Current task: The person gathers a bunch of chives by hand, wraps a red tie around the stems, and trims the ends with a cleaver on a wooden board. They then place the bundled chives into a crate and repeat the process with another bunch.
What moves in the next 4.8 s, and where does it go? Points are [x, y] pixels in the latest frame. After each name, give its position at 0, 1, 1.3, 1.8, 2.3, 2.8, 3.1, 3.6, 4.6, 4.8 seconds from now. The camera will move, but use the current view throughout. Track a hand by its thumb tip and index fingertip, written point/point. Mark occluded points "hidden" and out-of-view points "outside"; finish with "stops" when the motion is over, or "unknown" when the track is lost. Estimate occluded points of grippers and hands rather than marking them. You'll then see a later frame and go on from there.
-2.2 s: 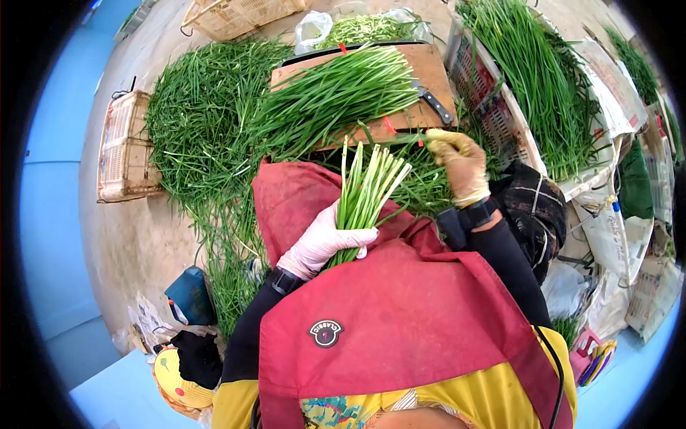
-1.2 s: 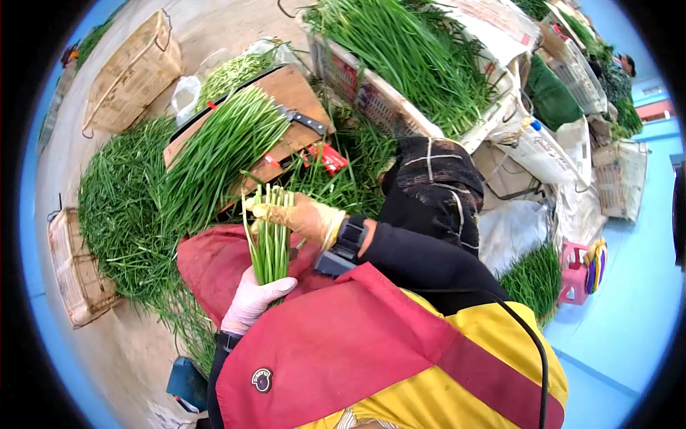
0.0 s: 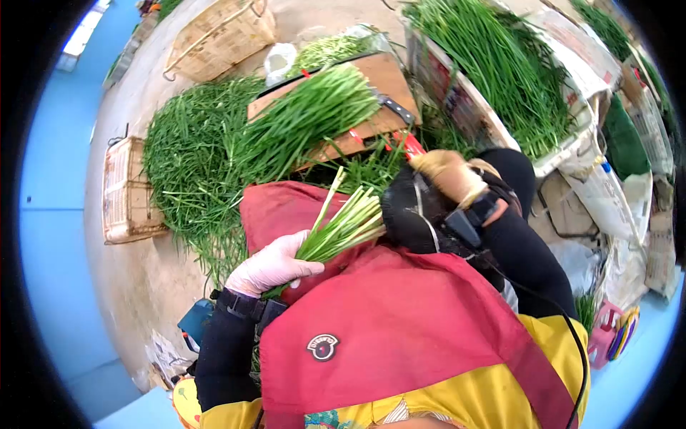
handful of chives: [338, 231] [328, 251] [306, 228] [322, 208] [318, 203] [300, 208] [291, 207] [277, 208] [290, 181] [299, 176]
dark plaid cloth: [423, 214] [385, 214] [424, 177] [489, 198] [515, 192] [442, 115] [395, 110] [388, 110] [452, 209] [491, 187]
left hand: [324, 269]/[331, 240] [310, 281]/[316, 262] [296, 269]/[299, 249] [314, 249]/[317, 219] [311, 248]/[315, 220] [296, 251]/[300, 226] [292, 254]/[293, 231] [279, 253]/[281, 229] [300, 234]/[306, 205] [309, 231]/[316, 202]
right hand: [413, 157]/[414, 162] [365, 198]/[366, 192] [459, 117]/[430, 114] [570, 200]/[566, 183] [603, 168]/[582, 138] [512, 26]/[477, 1] [464, 10]/outside outside [512, 168]/[502, 139] [366, 206]/[343, 163]

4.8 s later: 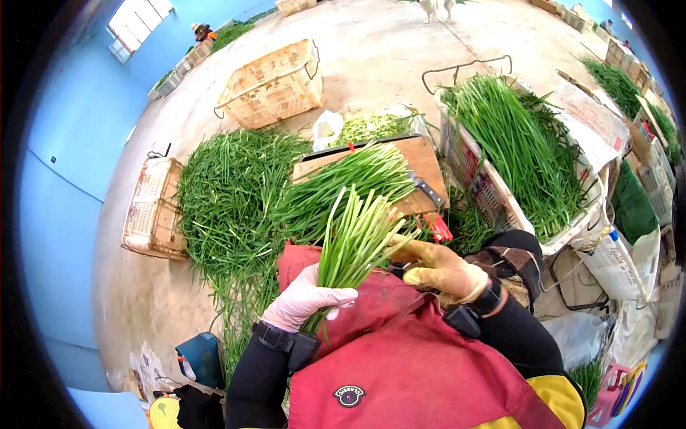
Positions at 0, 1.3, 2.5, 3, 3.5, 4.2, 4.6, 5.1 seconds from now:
handful of chives: [352, 245] [376, 268] [383, 276] [383, 275] [381, 270] [365, 270] [361, 279] [362, 281]
left hand: [355, 291]/[361, 268] [383, 287]/[384, 264] [385, 298]/[388, 272] [384, 299]/[384, 269] [384, 293]/[383, 264] [371, 288]/[368, 259] [349, 271]/[358, 258] [352, 268]/[357, 259]
right hand: [407, 276]/[390, 239] [415, 237]/[411, 214] [413, 224]/[412, 224] [406, 249]/[394, 219] [409, 234]/[399, 211] [387, 241]/[373, 228] [392, 239]/[377, 234] [378, 244]/[370, 238]

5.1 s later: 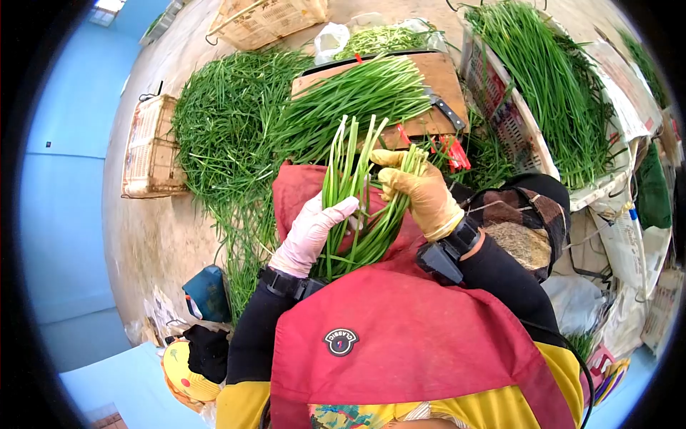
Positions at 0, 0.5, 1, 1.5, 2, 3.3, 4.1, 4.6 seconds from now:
handful of chives: [364, 214] [368, 214] [363, 216] [375, 210] [371, 218] [343, 266] [340, 271] [355, 258]
left hand: [352, 198]/[360, 186] [350, 201]/[361, 186] [340, 190]/[346, 173] [365, 223]/[368, 195] [344, 212]/[351, 199] [193, 277]/[194, 266] [232, 315]/[233, 315] [292, 227]/[309, 229]
right hand: [386, 170]/[377, 160] [405, 158]/[399, 158] [394, 163]/[387, 169] [421, 146]/[412, 150] [417, 148]/[413, 150] [366, 151]/[361, 145] [362, 157]/[357, 152] [353, 176]/[343, 157]

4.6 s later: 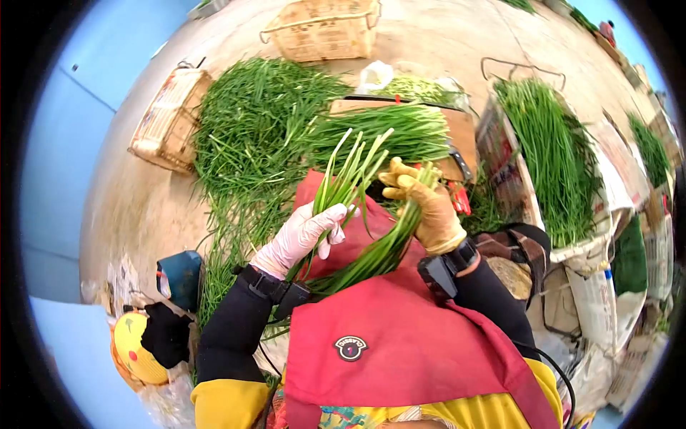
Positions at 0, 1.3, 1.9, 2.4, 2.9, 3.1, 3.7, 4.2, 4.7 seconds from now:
handful of chives: [384, 247] [399, 222] [410, 221] [386, 254] [457, 201] [511, 183] [510, 182] [396, 80] [402, 107]
left hand: [341, 205]/[348, 215] [388, 216]/[389, 214] [419, 222]/[416, 211] [462, 199]/[463, 158] [472, 220]/[503, 134] [410, 208]/[418, 179] [470, 198]/[470, 118] [387, 94]/[393, 75] [410, 124]/[411, 102]
right hand: [404, 177]/[394, 164] [442, 161]/[448, 142] [423, 179]/[412, 157] [400, 185]/[403, 150] [490, 152]/[482, 146] [599, 152]/[589, 146] [568, 143]/[559, 128] [534, 115]/[527, 108] [482, 120]/[477, 117]

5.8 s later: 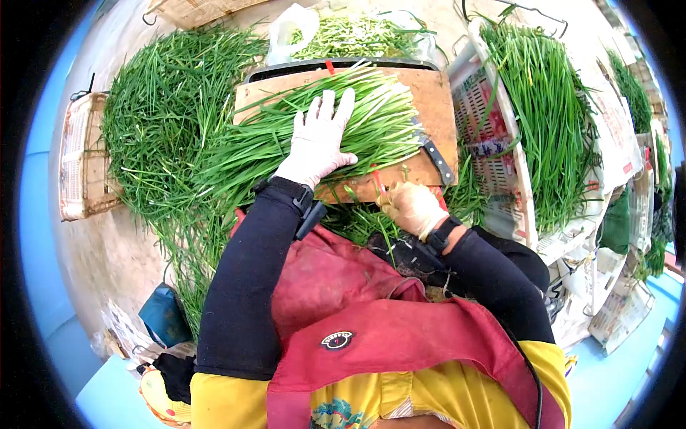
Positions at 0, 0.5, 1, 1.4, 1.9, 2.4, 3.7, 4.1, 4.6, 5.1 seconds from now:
large bunch of chives: [311, 137] [311, 137] [311, 137] [300, 136] [319, 136] [317, 133] [302, 149] [302, 149] [300, 149] [302, 142]
red tie: [377, 182] [377, 182] [385, 177] [361, 130] [359, 125] [360, 126] [356, 117] [353, 112] [359, 131] hidden
left hand: [350, 155]/[348, 88] [350, 155]/[349, 87] [351, 153]/[346, 88] [358, 123]/[337, 76] [359, 109]/[335, 78] [361, 113]/[335, 78] [364, 122]/[330, 82] [366, 125]/[330, 91] [363, 134]/[345, 85] [351, 131]/[348, 86]
right hand: [388, 206]/[378, 189] [393, 264]/[392, 258] [387, 178]/[382, 172] [345, 108]/[346, 104] [364, 152]/[373, 145] [382, 153]/[368, 122] [349, 82]/[352, 83] [332, 74]/[332, 71] [354, 109]/[347, 103] [347, 106]/[348, 104]

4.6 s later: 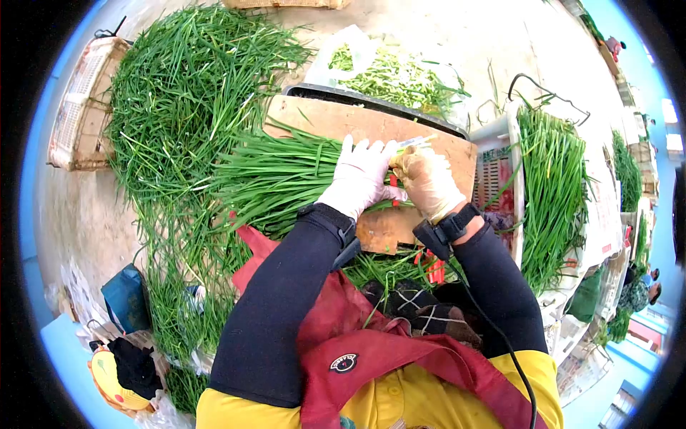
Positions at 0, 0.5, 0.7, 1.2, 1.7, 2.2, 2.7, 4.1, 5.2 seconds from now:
large bunch of chives: [316, 177] [343, 172] [332, 163] [332, 172] [331, 175] stops
red tie: [393, 188] hidden hidden hidden [375, 171] [377, 176] [374, 186] [391, 176] [387, 174]
black-handled cleaver: [440, 213] [440, 213] [440, 213] [440, 213] [433, 188] [466, 186] [434, 179] [449, 185] [449, 185]
left hand: [398, 193]/[395, 139] [388, 187]/[398, 142] [380, 182]/[390, 127] [389, 188]/[389, 149] [385, 192]/[375, 153] [389, 196]/[377, 134] [383, 200]/[375, 140] [385, 193]/[396, 139] [389, 185]/[394, 151]
right hand: [400, 168]/[394, 160] [399, 167]/[399, 165] [390, 167]/[388, 163] [395, 186]/[396, 175] [451, 220]/[456, 204] [456, 207]/[468, 185] [438, 219]/[446, 194] [396, 192]/[395, 188] [392, 188]/[391, 179]

